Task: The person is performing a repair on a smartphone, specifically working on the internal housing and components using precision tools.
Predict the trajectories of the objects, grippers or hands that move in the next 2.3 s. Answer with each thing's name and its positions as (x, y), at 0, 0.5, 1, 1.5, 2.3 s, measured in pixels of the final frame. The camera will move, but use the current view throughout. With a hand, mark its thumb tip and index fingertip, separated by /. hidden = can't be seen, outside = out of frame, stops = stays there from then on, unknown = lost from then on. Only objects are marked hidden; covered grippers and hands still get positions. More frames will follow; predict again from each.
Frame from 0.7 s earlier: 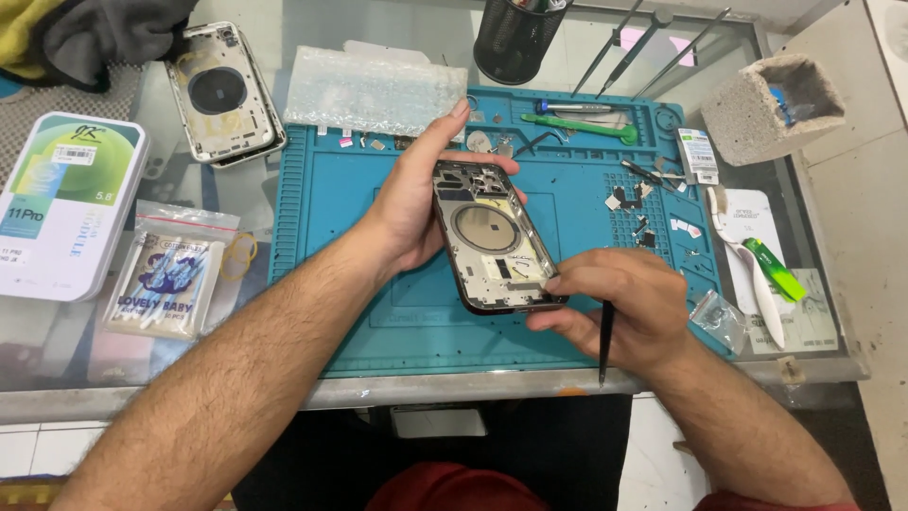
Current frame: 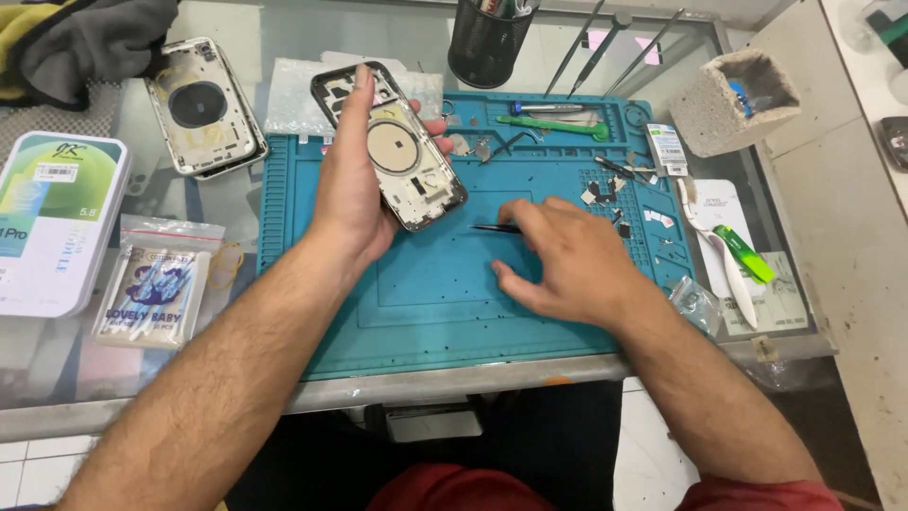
open smartphone housing with dark frame: (393, 148) (381, 145) (433, 174) (447, 191) (484, 227)
black spudger tool: (516, 230) (509, 230) (532, 206) (558, 180) (572, 212)
left hand: (364, 77)/(418, 107) (312, 89)/(421, 103) (380, 116)/(502, 147) (400, 135)/(514, 175) (459, 143)/(542, 213)
right hand: (497, 268)/(504, 226) (533, 214)/(528, 186) (512, 243)/(496, 233) (569, 190)/(558, 173) (545, 217)/(539, 211)

